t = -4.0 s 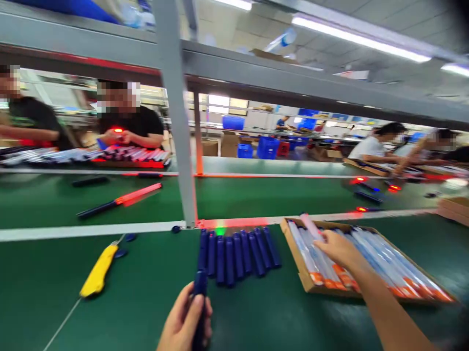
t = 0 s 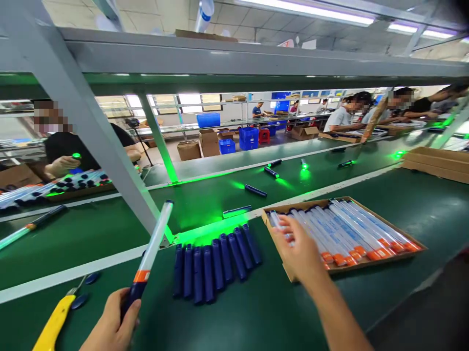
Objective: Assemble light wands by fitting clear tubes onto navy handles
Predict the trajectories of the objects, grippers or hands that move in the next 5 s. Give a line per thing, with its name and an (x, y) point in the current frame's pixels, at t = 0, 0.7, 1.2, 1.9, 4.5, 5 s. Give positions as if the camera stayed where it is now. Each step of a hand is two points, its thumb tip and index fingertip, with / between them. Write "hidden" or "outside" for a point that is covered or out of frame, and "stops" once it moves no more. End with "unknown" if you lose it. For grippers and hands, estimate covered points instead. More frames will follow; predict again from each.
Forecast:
navy wand handle: (132, 300) (184, 215) outside stops
clear tube with orange collar: (155, 242) (208, 185) outside stops
navy wand handle: hidden (210, 221) (193, 224) (200, 338) (146, 298) (206, 326)
clear tube with orange collar: (280, 230) (282, 237) (287, 229) (229, 239) (256, 232) (257, 233)
left hand: (143, 292)/(136, 291) (188, 218)/(184, 218) (195, 223)/(191, 219) (187, 314)/(195, 281) (156, 299)/(156, 286) (202, 305)/(212, 295)
right hand: (274, 230)/(276, 219) (283, 232)/(283, 228) (288, 228)/(289, 223) (221, 225)/(225, 219) (263, 245)/(253, 232) (257, 218)/(253, 220)

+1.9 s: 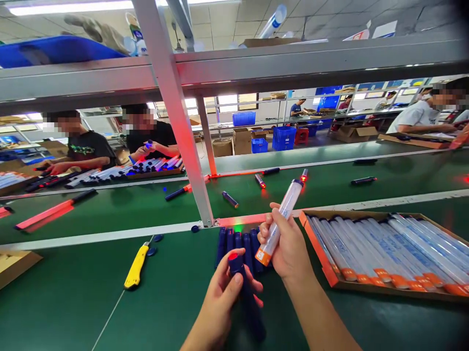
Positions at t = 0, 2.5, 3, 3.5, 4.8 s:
navy wand handle: (246, 295) (196, 258) (249, 287) (268, 296) (269, 329)
clear tube with orange collar: (279, 222) (296, 225) (302, 216) (299, 230) (282, 234)
left hand: (241, 271)/(242, 252) (205, 261)/(202, 253) (250, 270)/(253, 269) (279, 297)/(274, 276) (271, 294)/(288, 312)
right hand: (274, 208)/(274, 206) (303, 241)/(292, 228) (307, 210)/(300, 213) (292, 220)/(292, 228) (273, 220)/(275, 223)

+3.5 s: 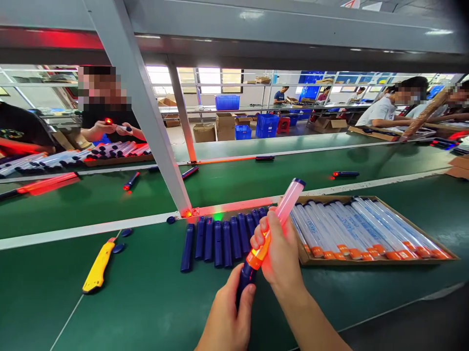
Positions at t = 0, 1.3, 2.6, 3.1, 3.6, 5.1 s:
navy wand handle: (244, 286) (244, 323) (221, 315) (243, 292) (214, 177) (136, 210)
clear tube with orange collar: (276, 222) (259, 228) (227, 243) (271, 233) (238, 160) (173, 192)
navy wand handle: hidden hidden hidden hidden (242, 188) (248, 310)
clear tube with orange collar: hidden hidden hidden hidden (307, 226) (267, 229)
left hand: (255, 285)/(251, 264) (247, 285)/(263, 300) (261, 225)/(251, 223) (263, 292)/(257, 296) (221, 180)/(214, 179) (253, 291)/(252, 289)
right hand: (271, 210)/(270, 217) (251, 210)/(253, 213) (209, 267)/(217, 223) (255, 211)/(258, 221) (306, 196)/(305, 189) (254, 221)/(259, 217)

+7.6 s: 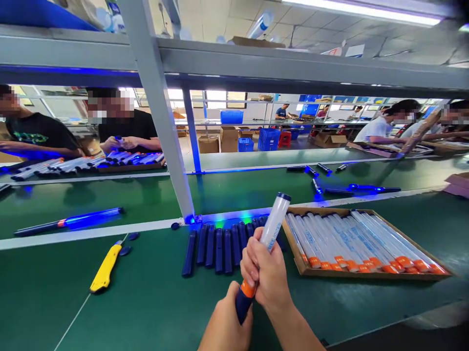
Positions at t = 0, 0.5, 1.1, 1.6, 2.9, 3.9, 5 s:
navy wand handle: (242, 306) (231, 198) (54, 204) stops
clear tube with orange collar: (267, 242) (249, 181) (257, 164) stops
navy wand handle: hidden hidden hidden hidden (219, 203) (159, 251) (222, 308)
navy wand handle: hidden hidden hidden hidden (235, 187) (177, 254) (177, 254)
navy wand handle: hidden hidden (309, 188) (309, 188) (289, 194) (243, 230) (256, 230)
clear tube with orange collar: hidden hidden (398, 231) (360, 208) hidden hidden (365, 225)
left hand: (252, 309)/(252, 301) (225, 205)/(221, 202) (277, 189)/(281, 182) (274, 185)/(280, 184) (222, 206)/(225, 197) (173, 241)/(166, 242) (228, 283)/(232, 279)
right hand: (251, 236)/(257, 244) (312, 226)/(310, 223) (390, 231)/(390, 228) (351, 200)/(348, 197) (303, 202)/(293, 194) (248, 222)/(256, 221) (360, 218)/(364, 215)

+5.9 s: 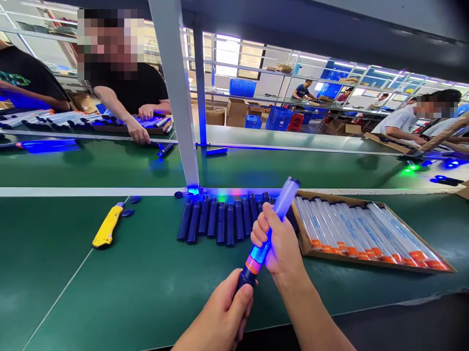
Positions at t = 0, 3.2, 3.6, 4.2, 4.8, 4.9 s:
navy wand handle: (244, 288) (278, 250) (244, 197) (224, 166) (226, 161) (226, 161)
clear tube with orange collar: (273, 224) (406, 174) (391, 181) (249, 158) (259, 151) (259, 151)
left hand: (255, 282)/(252, 298) (299, 263)/(276, 260) unknown
right hand: (264, 202)/(268, 218) (329, 172)/(327, 182) (335, 177)/(327, 175) (325, 222)/(323, 222) (342, 211)/(344, 210) (390, 216)/(393, 217)

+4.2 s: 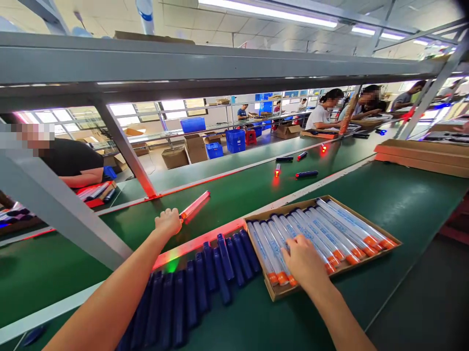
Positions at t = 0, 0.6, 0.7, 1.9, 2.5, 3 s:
navy wand handle: (172, 224) (143, 240) stops
clear tube with orange collar: (195, 207) (173, 217) stops
navy wand handle: (225, 256) (225, 256) (215, 251) outside outside outside
clear tube with orange collar: hidden hidden (356, 219) (218, 298) (214, 292) (182, 305)
left hand: (189, 218)/(184, 215) (225, 229)/(219, 222) (202, 232)/(203, 221) outside/(216, 348) outside/(208, 338) outside/(139, 317)
right hand: (289, 247)/(290, 247) (299, 229)/(302, 226) (339, 218)/(342, 216) (195, 303)/(213, 299) (190, 298)/(208, 298) (140, 349)/(161, 332)

